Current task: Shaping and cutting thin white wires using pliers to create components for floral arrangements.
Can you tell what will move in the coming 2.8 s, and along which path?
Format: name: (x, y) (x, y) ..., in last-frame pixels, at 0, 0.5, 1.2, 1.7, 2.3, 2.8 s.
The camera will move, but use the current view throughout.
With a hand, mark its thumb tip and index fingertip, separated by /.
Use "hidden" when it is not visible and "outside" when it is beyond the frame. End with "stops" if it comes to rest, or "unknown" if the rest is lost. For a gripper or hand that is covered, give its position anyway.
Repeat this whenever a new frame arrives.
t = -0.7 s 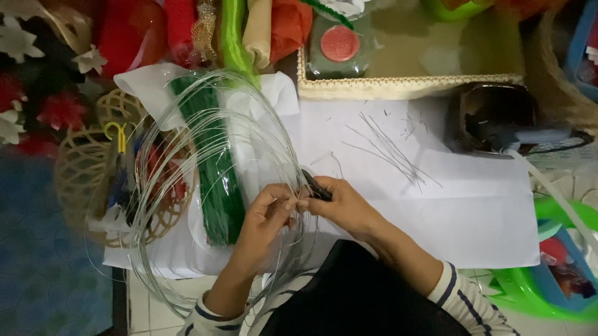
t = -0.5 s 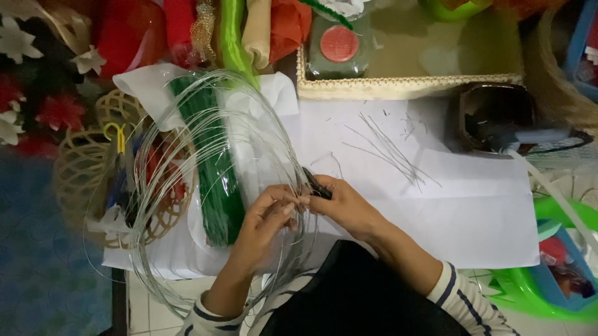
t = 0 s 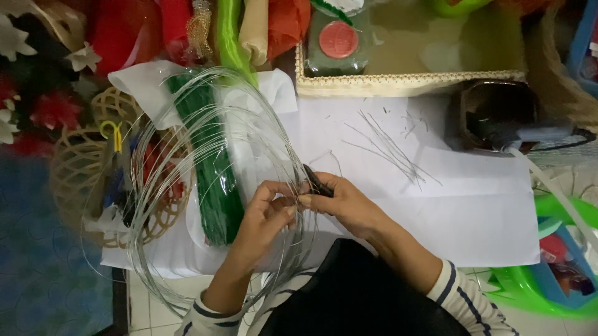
left hand: (295, 208)/(293, 194) (293, 208)/(296, 200) (297, 209)/(295, 198) (299, 208)/(294, 202) (294, 200)/(293, 198) (292, 195)/(297, 200)
right hand: (295, 196)/(295, 195) (301, 196)/(302, 190) stops

